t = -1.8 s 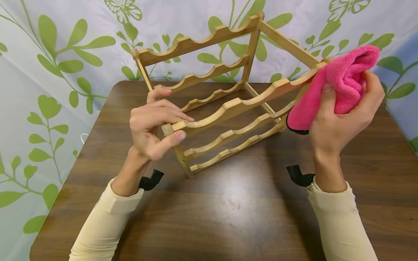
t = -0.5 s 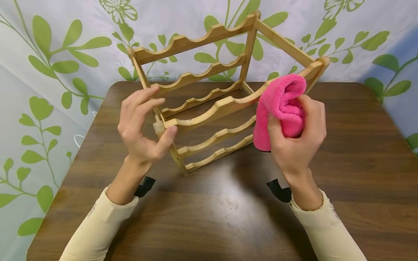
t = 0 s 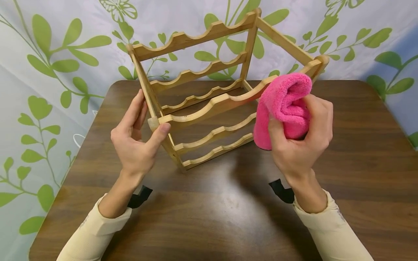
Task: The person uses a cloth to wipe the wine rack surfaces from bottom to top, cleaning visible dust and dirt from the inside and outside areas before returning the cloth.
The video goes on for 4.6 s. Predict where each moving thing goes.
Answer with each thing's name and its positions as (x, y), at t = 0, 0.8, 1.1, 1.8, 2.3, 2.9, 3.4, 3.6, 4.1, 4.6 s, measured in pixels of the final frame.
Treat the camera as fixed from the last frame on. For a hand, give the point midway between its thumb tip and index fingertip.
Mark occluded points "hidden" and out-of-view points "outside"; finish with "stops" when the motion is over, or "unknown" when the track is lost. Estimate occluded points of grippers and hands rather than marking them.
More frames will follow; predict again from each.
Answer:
wooden wine rack: (219, 96) (218, 93) (220, 90) (221, 88) (221, 87) (222, 88) (221, 88) (220, 92) stops
pink microfiber cloth: (284, 109) (294, 109) (326, 99) (306, 90) (281, 101) (269, 106) (264, 107) (263, 112) (239, 118) (261, 123)
left hand: (156, 104) (145, 91) (143, 84) (140, 83) (139, 83) (144, 85) (143, 84) (141, 88) stops
right hand: (291, 103) (303, 103) (334, 94) (313, 83) (285, 95) (273, 103) (265, 104) (261, 110) (234, 120) (270, 120)

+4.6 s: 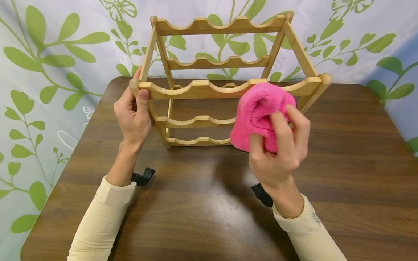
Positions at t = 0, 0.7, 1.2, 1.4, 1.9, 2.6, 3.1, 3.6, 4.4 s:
pink microfiber cloth: (263, 116) (309, 91) (272, 100) (271, 102) (269, 104) (253, 113) (183, 105) (199, 103) (255, 105)
left hand: (145, 77) (146, 77) (153, 88) (153, 85) (149, 80) (147, 79) (150, 81) (150, 82) (146, 79)
right hand: (272, 113) (311, 88) (270, 97) (268, 98) (265, 100) (250, 110) (180, 111) (199, 107) (265, 99)

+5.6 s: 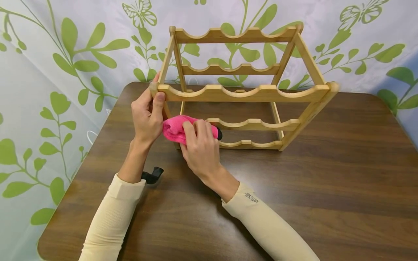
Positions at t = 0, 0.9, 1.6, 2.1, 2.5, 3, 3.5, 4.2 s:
pink microfiber cloth: (187, 130) (217, 134) (237, 133) (255, 133) (262, 133) (335, 109) (317, 101) (300, 108)
right hand: (188, 129) (224, 132) (246, 128) (265, 125) (273, 124) (355, 101) (320, 94) (310, 99)

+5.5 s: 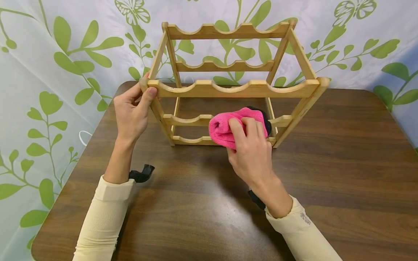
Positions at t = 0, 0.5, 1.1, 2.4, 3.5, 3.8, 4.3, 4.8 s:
pink microfiber cloth: (236, 127) (202, 155) (225, 134) (252, 131) (335, 99) (312, 97) (309, 98) (302, 100)
right hand: (232, 130) (208, 152) (233, 130) (268, 125) (356, 85) (334, 82) (327, 85) (316, 87)

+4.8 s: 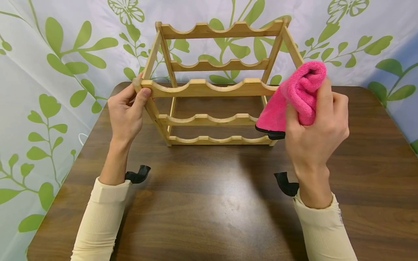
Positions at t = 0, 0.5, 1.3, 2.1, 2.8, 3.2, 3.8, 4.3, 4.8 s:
pink microfiber cloth: (296, 98) (271, 104) (227, 103) (184, 125) (195, 127) (208, 127) (225, 126) (241, 127) (268, 126)
right hand: (309, 85) (280, 91) (228, 97) (183, 122) (201, 124) (216, 123) (230, 123) (247, 122) (277, 118)

